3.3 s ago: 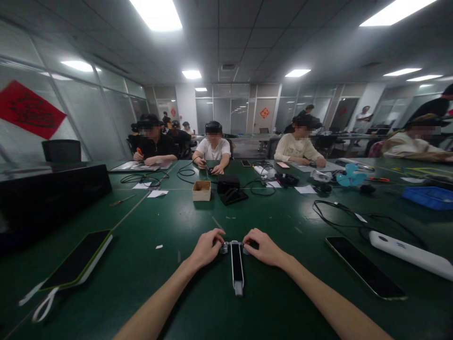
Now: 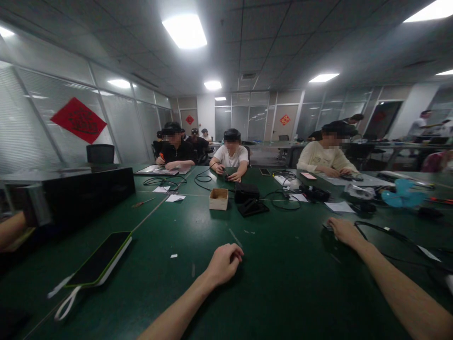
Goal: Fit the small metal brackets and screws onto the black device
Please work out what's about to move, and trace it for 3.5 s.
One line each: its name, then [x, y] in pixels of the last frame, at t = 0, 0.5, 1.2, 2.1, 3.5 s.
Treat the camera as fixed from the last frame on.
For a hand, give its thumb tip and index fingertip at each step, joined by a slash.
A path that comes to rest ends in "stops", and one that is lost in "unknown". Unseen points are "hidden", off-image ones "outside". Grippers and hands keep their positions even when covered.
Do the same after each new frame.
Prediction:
right hand: [332, 224]/[329, 225] [331, 225]/[328, 225] [333, 224]/[328, 223] [331, 227]/[324, 222] [336, 220]/[334, 216]

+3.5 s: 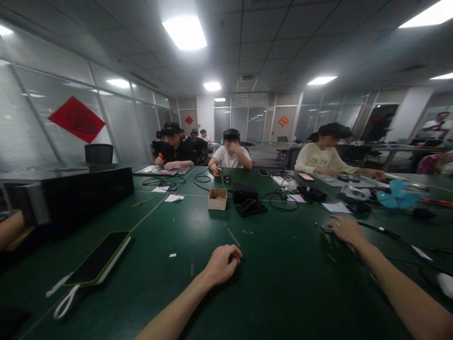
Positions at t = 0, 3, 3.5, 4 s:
right hand: [332, 220]/[330, 216] [330, 230]/[339, 240] unknown

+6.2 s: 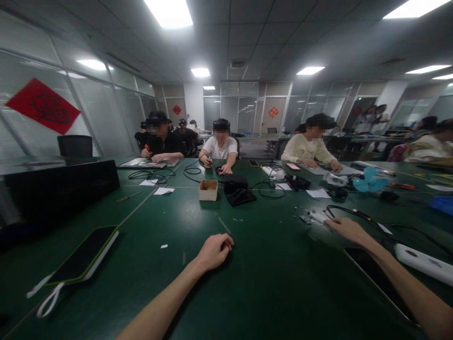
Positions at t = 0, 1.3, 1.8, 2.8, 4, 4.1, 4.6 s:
black device with silver frame: [323, 218] [239, 264] stops
right hand: [325, 218]/[329, 226] [244, 243]/[242, 244] [246, 244]/[243, 244] [244, 243]/[241, 243] [311, 206]/[320, 210] [311, 204]/[320, 209] [294, 206]/[297, 203]

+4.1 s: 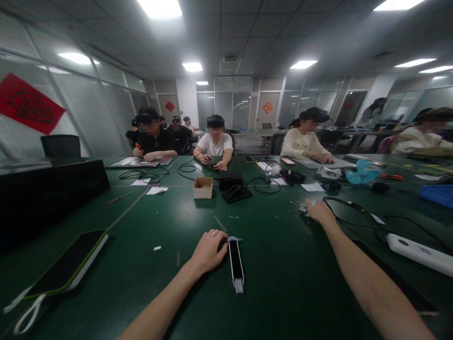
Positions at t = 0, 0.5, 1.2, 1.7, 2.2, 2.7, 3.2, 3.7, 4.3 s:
right hand: [307, 199]/[315, 203] [290, 202]/[293, 199] [269, 223]/[265, 212] [281, 212]/[279, 212] [297, 216]/[296, 217] [299, 219]/[300, 217] [269, 222]/[262, 219] [246, 236]/[241, 238] [245, 239]/[239, 239]

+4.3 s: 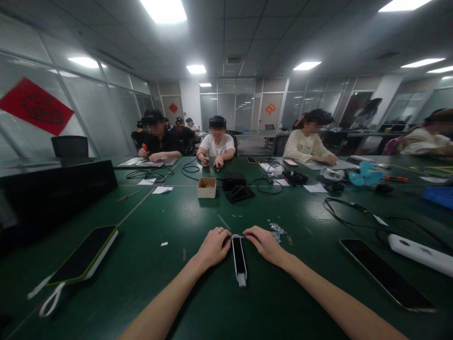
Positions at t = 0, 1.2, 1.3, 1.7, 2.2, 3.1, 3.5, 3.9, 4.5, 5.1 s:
black device with silver frame: [239, 259] [239, 259] [239, 259] [239, 259] [239, 259] [224, 259] [237, 259] [241, 262] stops
right hand: [248, 235]/[243, 236] [247, 239]/[244, 238] [248, 240]/[245, 237] [248, 239]/[244, 237] [248, 240]/[244, 238] [245, 246]/[242, 249] [246, 239]/[244, 239] [244, 240]/[242, 239] [248, 241]/[245, 235] [290, 237]/[292, 238]

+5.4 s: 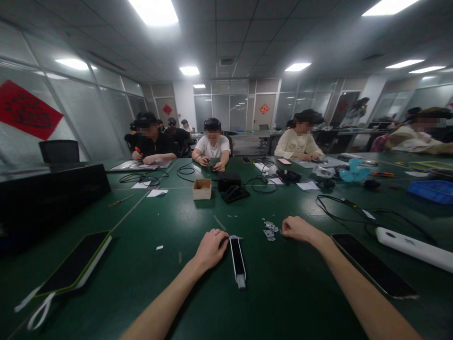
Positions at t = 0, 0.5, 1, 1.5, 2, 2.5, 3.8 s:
left hand: [227, 240]/[230, 239] [227, 240]/[230, 240] [227, 241]/[230, 239] [228, 241]/[231, 241] [227, 241]/[230, 240] [227, 241]/[230, 240] [237, 245]/[238, 242]
right hand: [286, 233]/[285, 236] [284, 231]/[285, 235] [286, 236]/[287, 238] [290, 237]/[289, 239] [286, 237]/[288, 238] [282, 237]/[282, 231] [239, 240]/[239, 243]

